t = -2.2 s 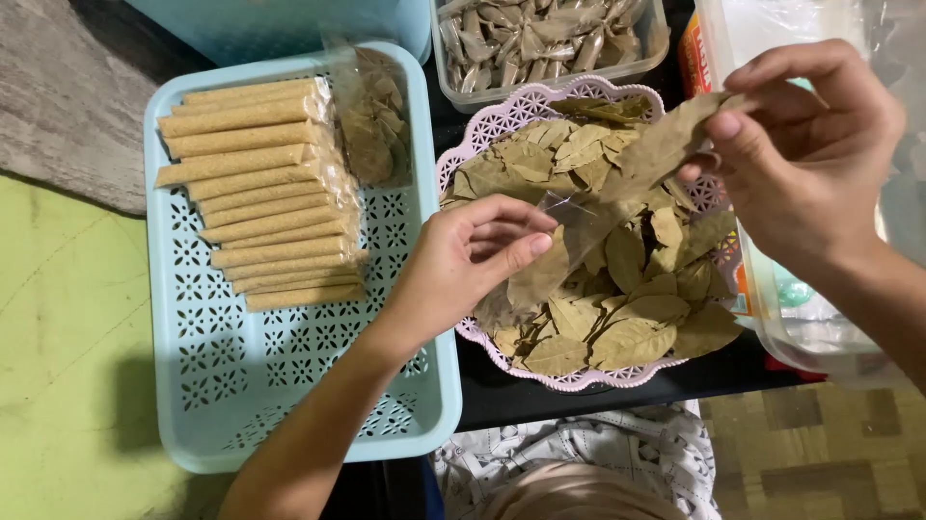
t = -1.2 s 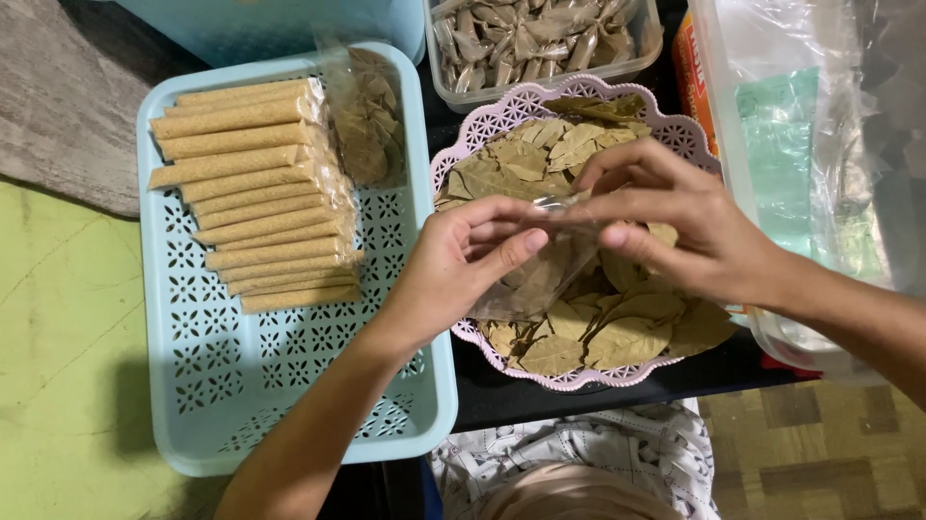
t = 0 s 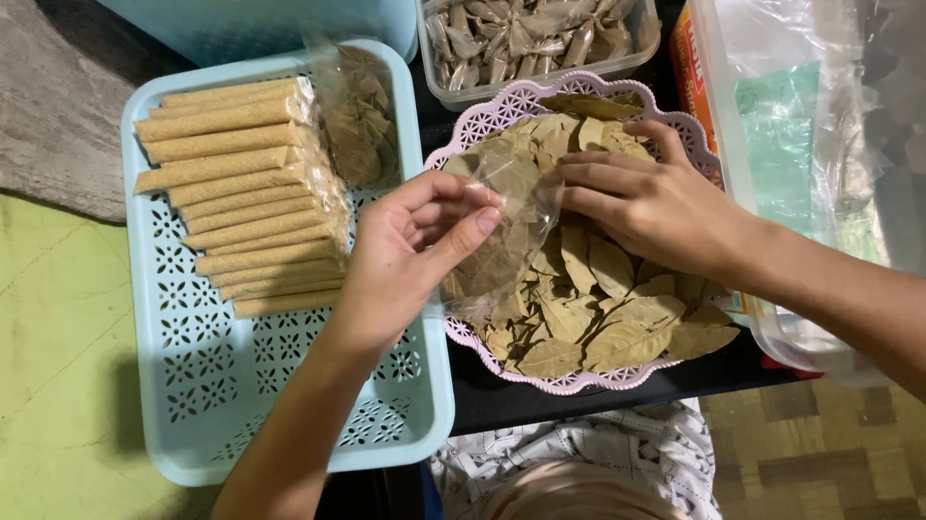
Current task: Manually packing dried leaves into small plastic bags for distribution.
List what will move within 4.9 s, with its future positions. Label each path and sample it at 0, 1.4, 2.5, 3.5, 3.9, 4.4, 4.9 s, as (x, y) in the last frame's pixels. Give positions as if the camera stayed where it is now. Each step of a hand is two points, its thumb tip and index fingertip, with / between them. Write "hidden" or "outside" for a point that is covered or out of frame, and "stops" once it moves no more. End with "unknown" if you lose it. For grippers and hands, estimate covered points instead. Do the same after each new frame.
small clear plastic bag: (495, 234) (515, 253) (533, 258) (538, 256) (509, 238) stops
slender dried bay leaf: hidden hidden (636, 149) (546, 257) hidden hidden hidden
left hand: (491, 229)/(493, 208) (514, 240)/(515, 222) (533, 252)/(533, 226) (530, 248)/(534, 226) (506, 236)/(501, 204) stops
right hand: (585, 230)/(544, 195) (590, 244)/(552, 207) (664, 139)/(718, 80) (626, 177)/(597, 157) (596, 208)/(554, 146) (607, 208)/(561, 192) (606, 205)/(572, 187)

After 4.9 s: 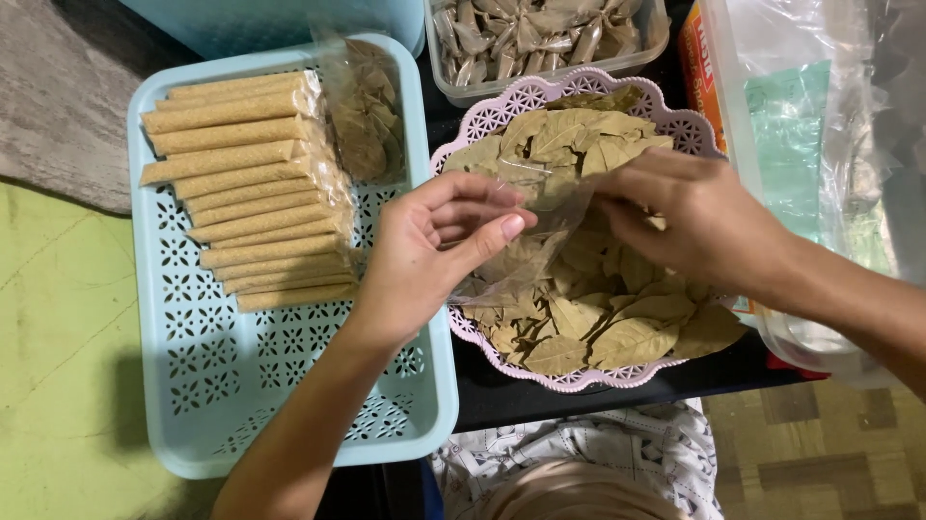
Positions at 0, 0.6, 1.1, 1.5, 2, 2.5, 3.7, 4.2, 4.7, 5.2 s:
small clear plastic bag: (518, 238) (544, 253) (550, 263) (552, 261) (553, 261) (573, 231) stops
large dried bay leaf: hidden (724, 89) (622, 178) (573, 239) (568, 245) (592, 195) (598, 193) (601, 203) (600, 191) (599, 196)
left hand: (520, 233)/(518, 200) (540, 252)/(542, 220) (552, 261)/(551, 224) (549, 257)/(555, 223) (551, 251)/(558, 225) (534, 275)/(544, 167) (536, 254)/(519, 172) (535, 257)/(533, 177) (531, 251)/(531, 183) (528, 254)/(537, 191)
right hand: (616, 202)/(581, 183) (699, 139)/outside (634, 190)/(712, 97) (627, 206)/(639, 194) (618, 214)/(624, 201) (659, 158)/(675, 153) (648, 167)/(660, 132) (654, 176)/(654, 149) (648, 173)/(666, 140) (657, 173)/(674, 160)

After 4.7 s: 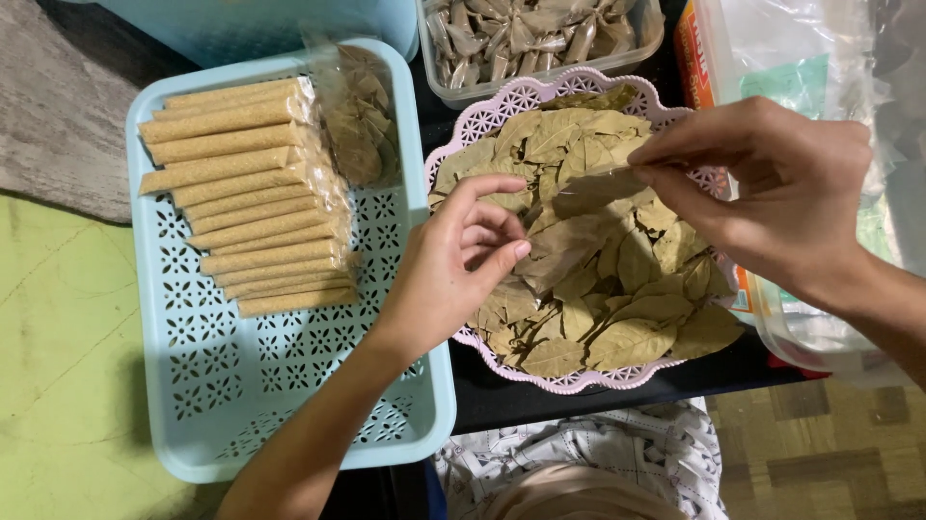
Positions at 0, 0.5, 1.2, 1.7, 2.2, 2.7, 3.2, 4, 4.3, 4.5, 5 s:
small clear plastic bag: (567, 235) (567, 235) (560, 232) (558, 227) (558, 228) (555, 231) (552, 242) (549, 225) (549, 219) (546, 217) (536, 210)
large dried bay leaf: (590, 194) (591, 197) (586, 197) (580, 195) (572, 202) (559, 202) (551, 230) hidden hidden hidden hidden
left hand: (523, 254)/(522, 186) (520, 257)/(528, 194) (516, 250)/(527, 193) (518, 247)/(527, 202) (522, 249)/(531, 208) (519, 245)/(528, 205) (534, 259)/(536, 216) (528, 256)/(529, 226) (524, 252)/(528, 212) (526, 250)/(526, 213) (517, 241)/(517, 206)
right hand: (637, 174)/(655, 140) (648, 174)/(664, 160) (635, 177)/(649, 157) (623, 181)/(624, 155) (618, 182)/(630, 151) (616, 173)/(580, 168) (602, 206)/(593, 186) (638, 151)/(617, 149) (619, 184)/(587, 161) (624, 171)/(582, 155) (616, 202)/(579, 187)

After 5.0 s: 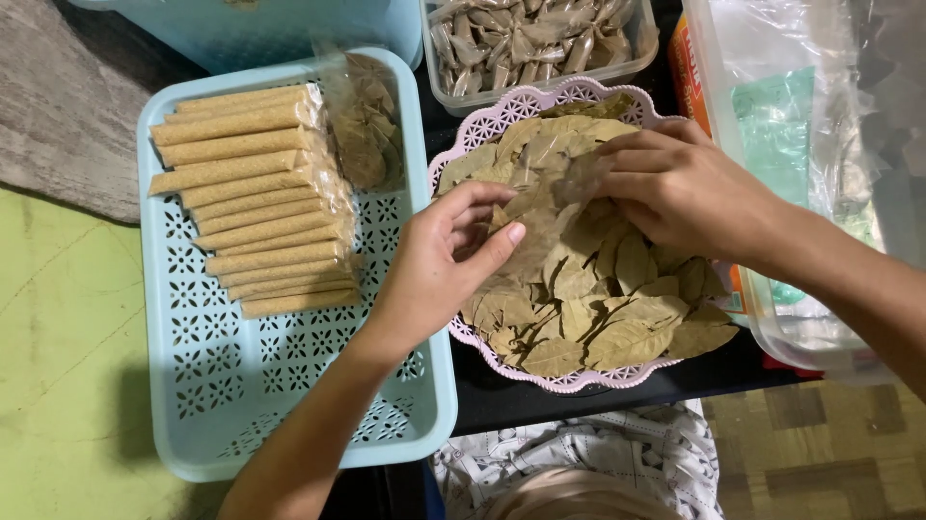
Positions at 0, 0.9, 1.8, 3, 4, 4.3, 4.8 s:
small clear plastic bag: (538, 211) (530, 208) (556, 241) (546, 253) (547, 254) (549, 248) (553, 246)
long dried bay leaves with stem: hidden (613, 154) (697, 81) (642, 134) (609, 176) (603, 180) (572, 226)
left hand: (520, 240)/(520, 207) (514, 234)/(514, 198) (536, 265)/(544, 227) stops
right hand: (614, 206)/(579, 191) (602, 242)/(585, 225) (708, 98)/outside (647, 153)/(748, 42) (619, 215)/(634, 166) (615, 196)/(653, 95) (624, 208)/(628, 192)

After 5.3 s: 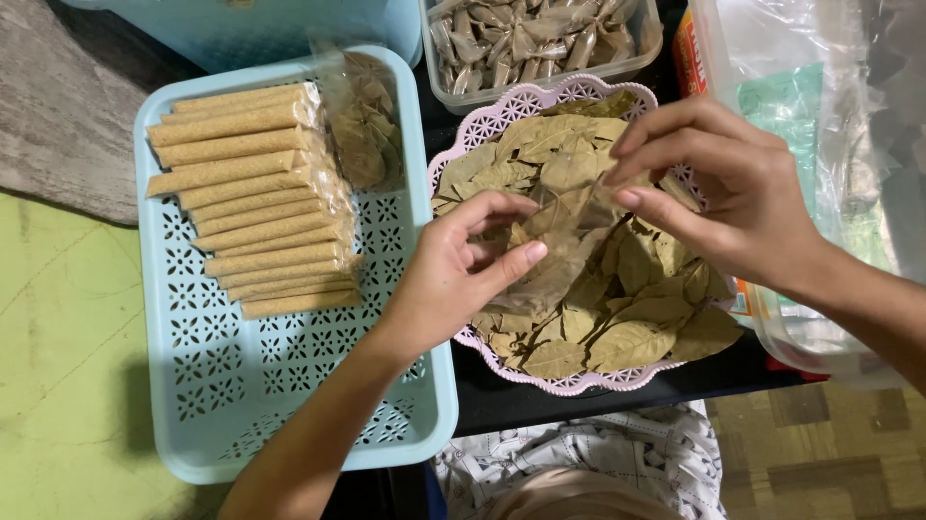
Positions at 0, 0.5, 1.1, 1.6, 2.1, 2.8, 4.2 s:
small clear plastic bag: (550, 248) (500, 202) (497, 199) (500, 201) (498, 203) (507, 203) (516, 226)
left hand: (536, 253)/(539, 223) (493, 212)/(485, 184) (484, 211)/(473, 169) (489, 212)/(481, 175) (488, 211)/(483, 177) (494, 214)/(490, 180) (510, 234)/(508, 202)
right hand: (616, 195)/(615, 177) (639, 161)/(625, 155) (607, 225)/(578, 214) (598, 226)/(571, 213) (581, 247)/(566, 225) (589, 263)/(568, 247) (619, 226)/(621, 205)

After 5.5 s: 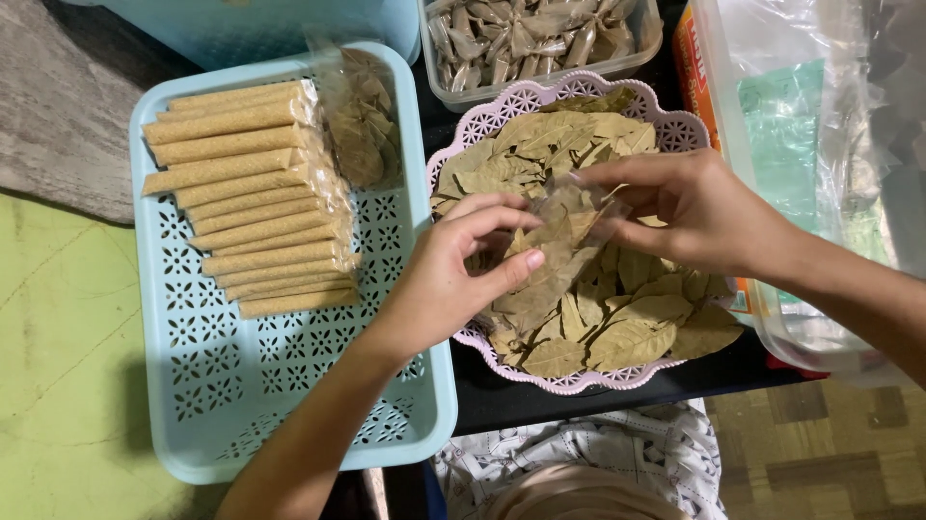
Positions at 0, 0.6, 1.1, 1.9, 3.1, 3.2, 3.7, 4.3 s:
small clear plastic bag: (547, 257) (549, 253) (550, 253) (540, 253) (547, 258) (548, 258) (543, 257) (468, 217)
broad dried bay leaf: (619, 209) (621, 200) (611, 151) (617, 181) (580, 222) (568, 237) (546, 250) (471, 217)
left hand: (539, 261)/(543, 230) (536, 261)/(543, 233) (538, 266)/(546, 228) (536, 260)/(544, 225) (538, 267)/(546, 233) (542, 269)/(548, 233) (536, 265)/(538, 234) (449, 201)/(458, 198)
right hand: (600, 236)/(567, 181) (606, 194)/(574, 168) (650, 125)/(657, 109) (650, 157)/(671, 141) (623, 196)/(633, 184) (609, 209)/(620, 188) (620, 189)/(605, 181) (616, 193)/(597, 165)

